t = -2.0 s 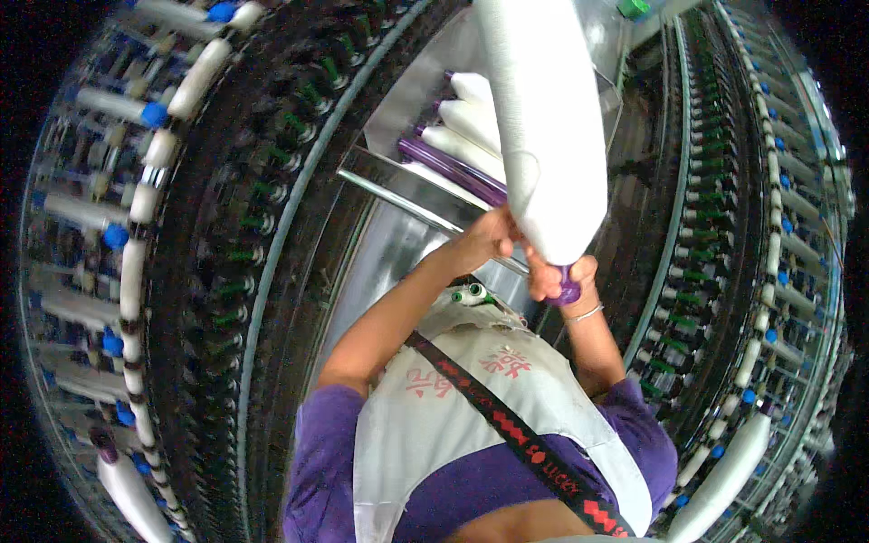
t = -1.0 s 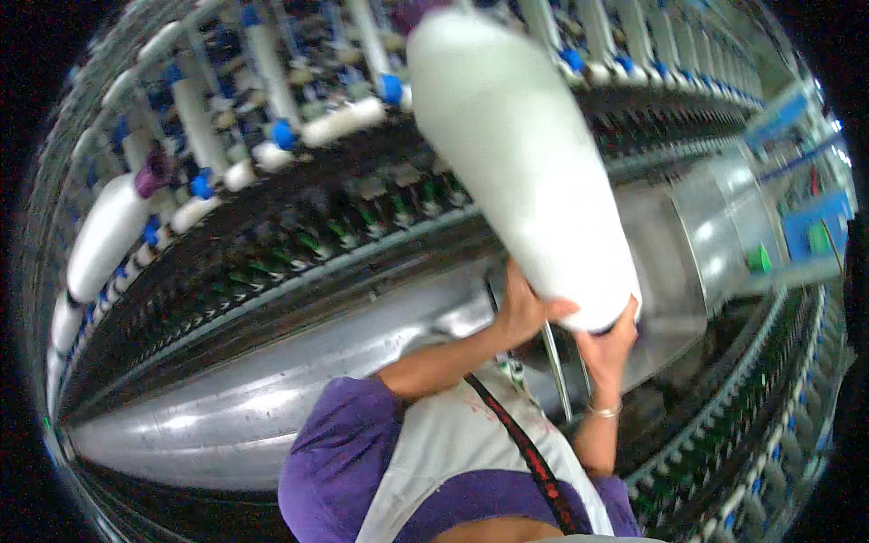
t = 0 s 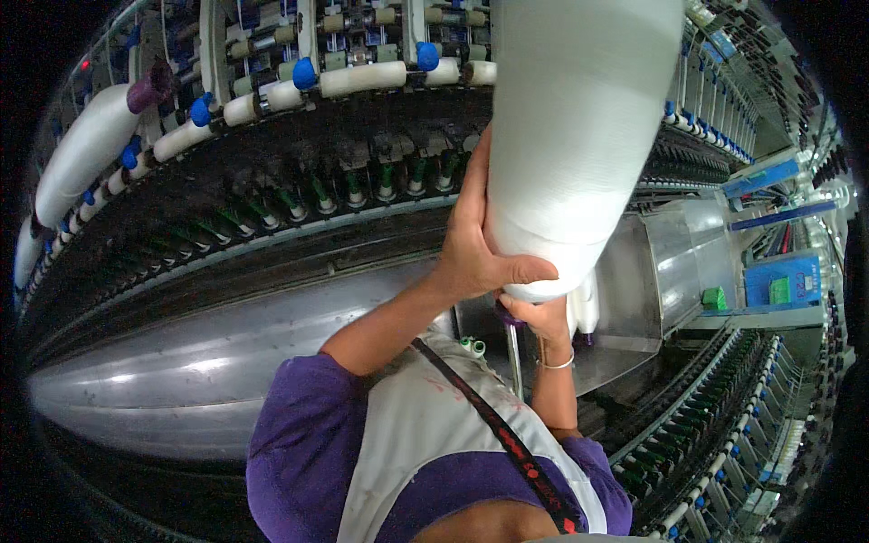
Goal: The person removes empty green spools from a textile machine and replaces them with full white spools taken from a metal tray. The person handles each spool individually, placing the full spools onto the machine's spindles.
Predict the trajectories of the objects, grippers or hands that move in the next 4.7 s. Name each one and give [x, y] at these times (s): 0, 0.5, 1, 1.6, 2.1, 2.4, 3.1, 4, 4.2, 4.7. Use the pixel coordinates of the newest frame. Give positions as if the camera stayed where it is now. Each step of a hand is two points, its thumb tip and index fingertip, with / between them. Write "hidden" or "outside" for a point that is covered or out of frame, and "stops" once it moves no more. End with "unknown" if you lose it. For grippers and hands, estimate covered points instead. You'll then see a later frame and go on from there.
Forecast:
full white spool with purple core: [577, 136] [393, 142] [386, 1] outside stops
full white spool with purple core: [555, 283] [555, 283] [555, 283] [555, 283] [555, 283] [556, 283] [625, 299] [674, 384] [689, 447] outside
metal cart with handle: [597, 305] [597, 305] [597, 305] [605, 297] [620, 284] [623, 280] [656, 273] [746, 349] [746, 349] [662, 279]
left hand: [546, 278]/[497, 141] [454, 240]/[438, 194] [396, 47]/outside [495, 299]/[544, 294] [508, 301]/[550, 293] [522, 301]/[552, 293] [579, 314]/[592, 289] [687, 398]/[682, 395] [669, 448]/[681, 441] [602, 270]/[644, 269]
right hand: [499, 306]/[512, 254] [514, 231]/[539, 188] [512, 36]/outside [508, 349]/[541, 327] [579, 306]/[586, 312] [576, 334]/[589, 332] [633, 347]/[620, 346] [622, 421]/[626, 437] [637, 477]/[639, 500] outside

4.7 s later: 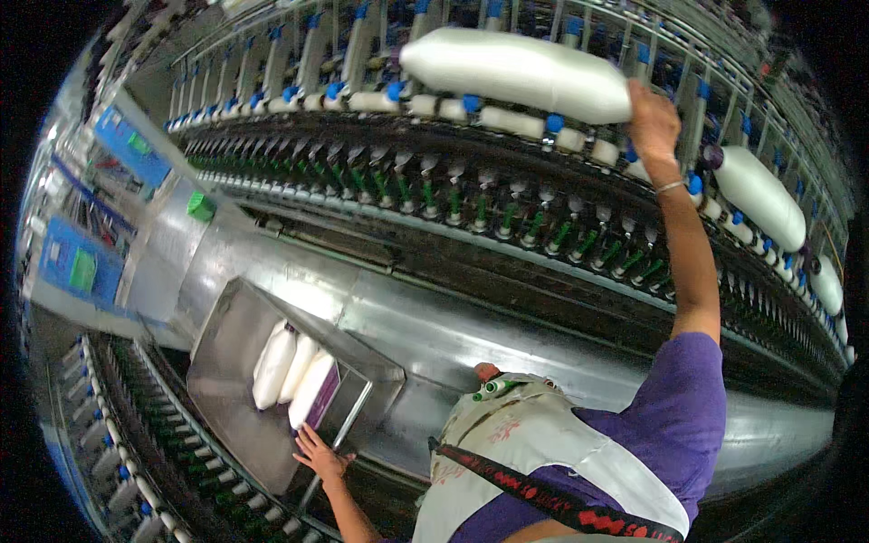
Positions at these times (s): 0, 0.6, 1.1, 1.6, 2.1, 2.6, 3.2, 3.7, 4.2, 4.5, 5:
full white spool with purple core: [516, 75] [529, 54] [529, 54] [529, 54] [529, 54] hidden hidden hidden hidden hidden hidden
full white spool with purple core: [273, 367] [273, 367] [277, 376] [295, 384] [261, 406] [239, 527] outside outside hidden hidden hidden
metal cart with handle: [278, 387] [272, 403] [257, 389] [250, 392] [244, 412] [244, 412] [244, 412] [244, 412] [240, 371] [228, 354] [188, 302]
left hand: [353, 451]/[300, 421] [356, 443]/[324, 426] [381, 446]/[347, 430] [361, 441]/[333, 428] [310, 433]/[303, 435] outside outside unknown
right hand: [643, 104]/[632, 84] [349, 342]/[337, 330] [290, 331]/[284, 326] [336, 371]/[332, 371] [313, 371]/[317, 373] [325, 480]/[293, 472] outside [282, 522]/[235, 520] [356, 366]/[320, 360] [334, 363]/[299, 350] [260, 303]/[240, 293]

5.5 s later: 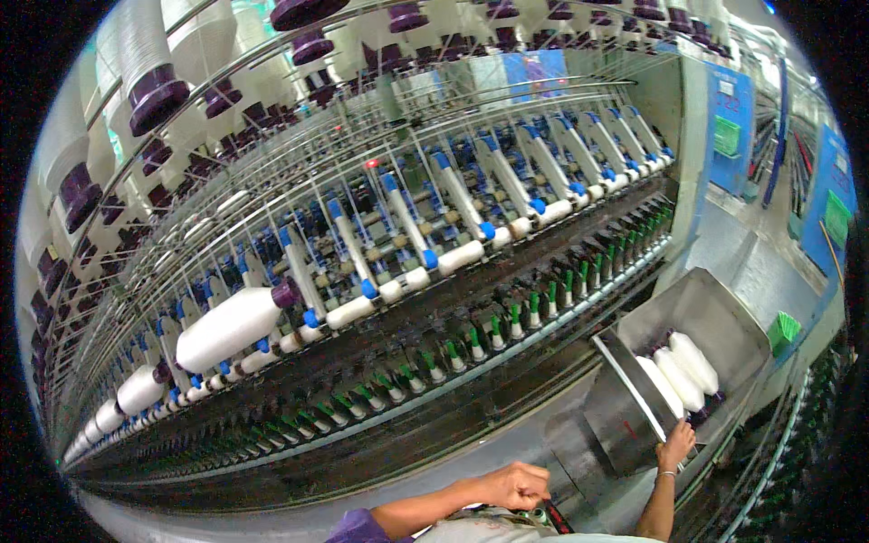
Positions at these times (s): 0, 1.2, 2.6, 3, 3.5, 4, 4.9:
thin, nearly empty white spool with purple core: hidden [322, 19] [388, 168] [414, 286] [472, 206] [476, 207] [483, 210]
left hand: [537, 501]/[541, 500] [346, 221]/[334, 201] [329, 215]/[324, 210] [426, 348]/[436, 353] [465, 436]/[472, 432] [473, 471]/[475, 484] [550, 459]/[541, 477]
right hand: [664, 445]/[683, 422] [310, 137]/[315, 134] [411, 293]/[416, 248] [486, 364]/[492, 338] [539, 194]/[532, 174] unknown

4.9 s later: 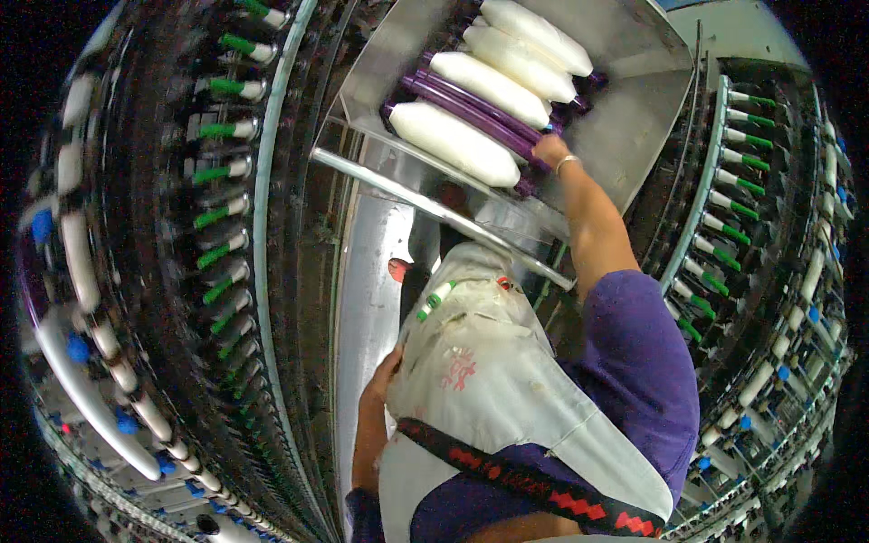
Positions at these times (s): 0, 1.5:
full white spool with purple core: [489, 87] [299, 175]
left hand: [395, 350]/[405, 351] [254, 382]/[263, 312]
right hand: [533, 147]/[535, 147] [423, 378]/[397, 334]

